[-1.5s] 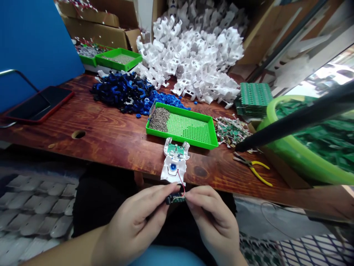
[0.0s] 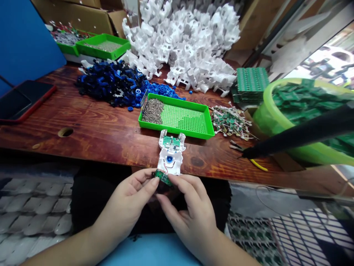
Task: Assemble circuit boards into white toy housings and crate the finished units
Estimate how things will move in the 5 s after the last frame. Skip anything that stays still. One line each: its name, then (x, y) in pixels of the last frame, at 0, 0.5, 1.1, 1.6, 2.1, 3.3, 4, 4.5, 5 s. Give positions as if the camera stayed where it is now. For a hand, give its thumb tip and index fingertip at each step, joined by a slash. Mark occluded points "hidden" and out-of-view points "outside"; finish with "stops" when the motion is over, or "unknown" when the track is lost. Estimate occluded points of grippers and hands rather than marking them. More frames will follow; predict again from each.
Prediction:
small green circuit board with wires: (163, 178) (162, 178) (189, 170) (171, 159) (169, 181) (161, 185) (154, 182) (152, 180) (152, 184)
white toy housing with fitted board: (171, 151) (171, 151) (171, 151) (171, 152) (169, 171) (162, 173) (153, 171) stops
left hand: (161, 177)/(164, 173) (160, 176)/(162, 171) (153, 177)/(153, 164) (169, 165)/(169, 152) (172, 188)/(170, 167) (163, 184)/(165, 165) (156, 181)/(155, 159) (156, 180)/(160, 160) (155, 184)/(159, 164)
right hand: (166, 194)/(170, 176) (166, 194)/(168, 176) (186, 182)/(195, 165) (175, 171)/(173, 155) (179, 195)/(169, 175) (170, 202)/(169, 180) (163, 196)/(162, 182) (162, 197)/(162, 176) (163, 195)/(162, 181)

